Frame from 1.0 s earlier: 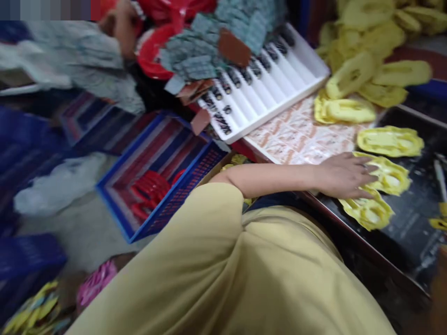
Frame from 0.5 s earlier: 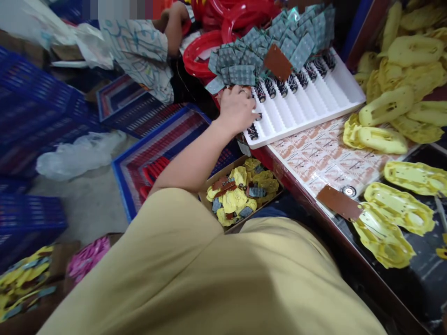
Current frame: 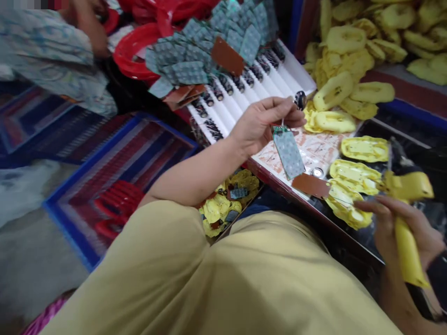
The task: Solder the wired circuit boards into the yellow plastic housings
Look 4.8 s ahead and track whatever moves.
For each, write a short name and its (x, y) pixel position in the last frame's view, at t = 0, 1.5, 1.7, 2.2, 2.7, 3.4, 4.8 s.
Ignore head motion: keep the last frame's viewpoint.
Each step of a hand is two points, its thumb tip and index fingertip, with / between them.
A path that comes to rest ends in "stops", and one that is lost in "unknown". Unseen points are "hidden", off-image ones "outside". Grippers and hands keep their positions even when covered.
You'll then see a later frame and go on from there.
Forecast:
yellow soldering gun: (404, 214) (411, 179) (389, 182) outside (420, 248) hidden outside
yellow plastic housing: (356, 177) (359, 175) (354, 177) (364, 188) stops
wired circuit board, brown and green: (288, 153) (314, 164) (315, 167) hidden hidden hidden hidden
left hand: (286, 98)/(294, 106) (359, 155)/(353, 156) (350, 168)/(355, 169) (352, 175)/(352, 178) (350, 177)/(348, 180) (350, 175)/(348, 179) (346, 180)/(344, 183)
right hand: (364, 204)/(370, 202) (365, 187)/(379, 174) (350, 188)/(362, 177) (436, 258)/outside (398, 238)/(414, 255) unknown

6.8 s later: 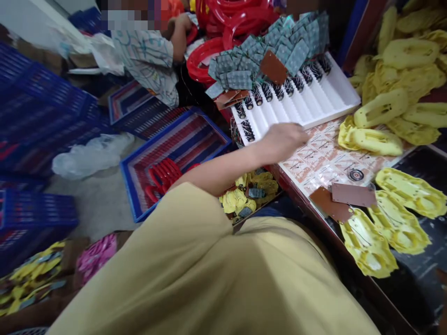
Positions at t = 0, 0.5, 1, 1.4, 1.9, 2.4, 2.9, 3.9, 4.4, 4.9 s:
yellow plastic housing: (411, 193) (411, 193) (411, 193) (407, 193) (426, 208) stops
wired circuit board, brown and green: hidden (236, 144) (313, 162) (340, 177) hidden hidden hidden hidden hidden hidden
left hand: (295, 139)/(298, 149) (242, 116)/(236, 122) (363, 141)/(353, 142) (389, 181)/(394, 190) (401, 194)/(399, 200) (394, 193)/(394, 198) (396, 195)/(396, 200) (400, 192)/(401, 196) stops

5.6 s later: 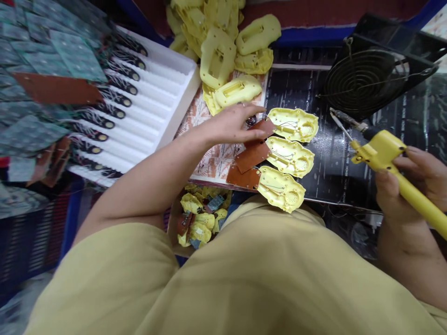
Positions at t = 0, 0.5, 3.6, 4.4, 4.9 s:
yellow soldering gun: (393, 171) (389, 185) (378, 165) hidden hidden
yellow plastic housing: (217, 58) (217, 58) (217, 58) (244, 92) (261, 113)
yellow plastic housing: (213, 101) (213, 101) (213, 101) (222, 111) (229, 119)
left hand: (262, 135)/(266, 113) (253, 134)/(259, 118) (218, 211)/(224, 209) unknown
right hand: (369, 170)/(406, 149) (370, 181)/(412, 165) (372, 178)/(407, 144) unknown

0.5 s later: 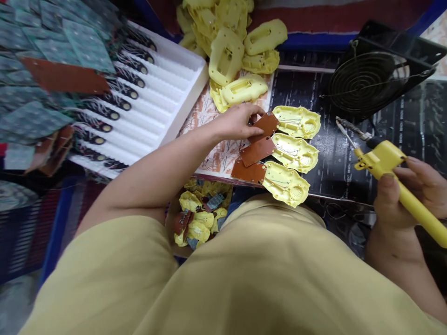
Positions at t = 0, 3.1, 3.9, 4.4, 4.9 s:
yellow soldering gun: (391, 179) (381, 160) hidden hidden (372, 165)
yellow plastic housing: (226, 56) (226, 56) (252, 90) (267, 111) (299, 164)
yellow plastic housing: (244, 89) (244, 89) hidden hidden (251, 127)
yellow plastic housing: (220, 98) (220, 98) (230, 107) (237, 114) (231, 120)
left hand: (258, 131)/(265, 116) (220, 208)/(225, 207) unknown
right hand: (373, 176)/(414, 159) (375, 172)/(407, 141) unknown

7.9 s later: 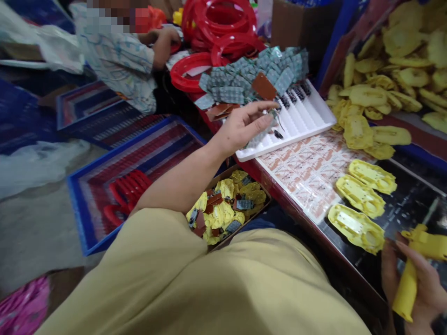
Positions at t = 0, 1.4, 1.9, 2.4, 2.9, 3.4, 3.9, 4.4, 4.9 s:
yellow soldering gun: (415, 261) outside (441, 253) (440, 288) (438, 334) (421, 323) (420, 322) (422, 322) (424, 323)
wired circuit board, brown and green: (260, 128) hidden (336, 230) hidden hidden hidden hidden hidden hidden
left hand: (278, 111)/(277, 110) (386, 239)/(378, 241) (405, 245)/(373, 230) (347, 215)/(348, 217) (348, 218)/(344, 221) stops
right hand: (374, 239)/(391, 235) (388, 237)/(429, 243) (391, 240)/(412, 241) (393, 266)/(400, 263) (406, 313)/outside (401, 315)/(422, 318) (398, 313)/(414, 326) unknown

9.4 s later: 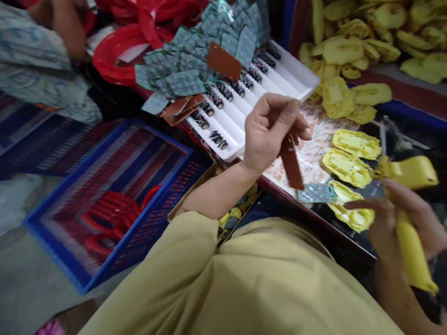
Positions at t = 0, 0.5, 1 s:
yellow soldering gun: hidden (425, 195) outside
wired circuit board, brown and green: (291, 163) (371, 180) (422, 202)
left hand: (292, 90)/(291, 105) (370, 133)/(371, 134) (389, 200)/(376, 185)

